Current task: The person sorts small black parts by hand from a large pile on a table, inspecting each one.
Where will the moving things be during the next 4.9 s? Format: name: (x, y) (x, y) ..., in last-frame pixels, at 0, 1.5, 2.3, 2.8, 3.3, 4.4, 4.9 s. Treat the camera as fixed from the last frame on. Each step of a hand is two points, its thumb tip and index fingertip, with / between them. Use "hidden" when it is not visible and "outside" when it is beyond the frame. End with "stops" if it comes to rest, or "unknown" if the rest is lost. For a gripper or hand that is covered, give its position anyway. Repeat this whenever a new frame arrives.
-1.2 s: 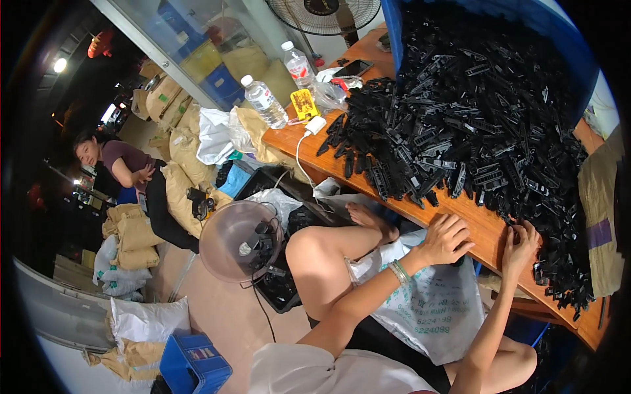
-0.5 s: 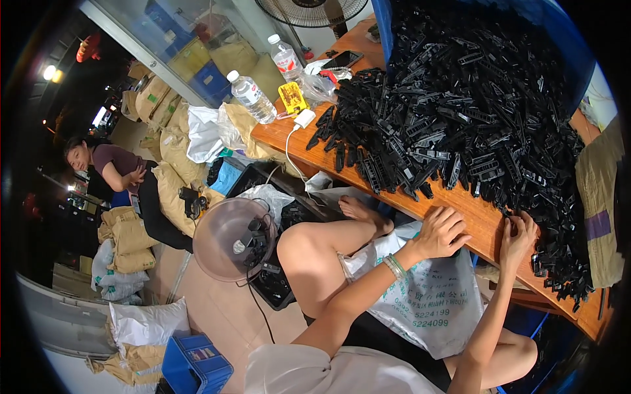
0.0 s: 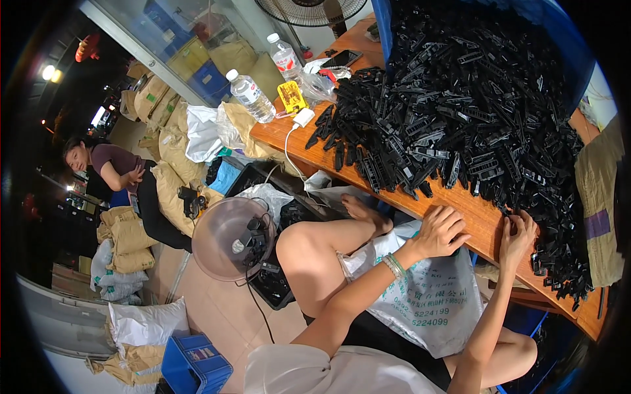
right hand: (510, 220)/(513, 217) (511, 220)/(514, 217) (510, 220)/(514, 217) (516, 213)/(520, 210) stops

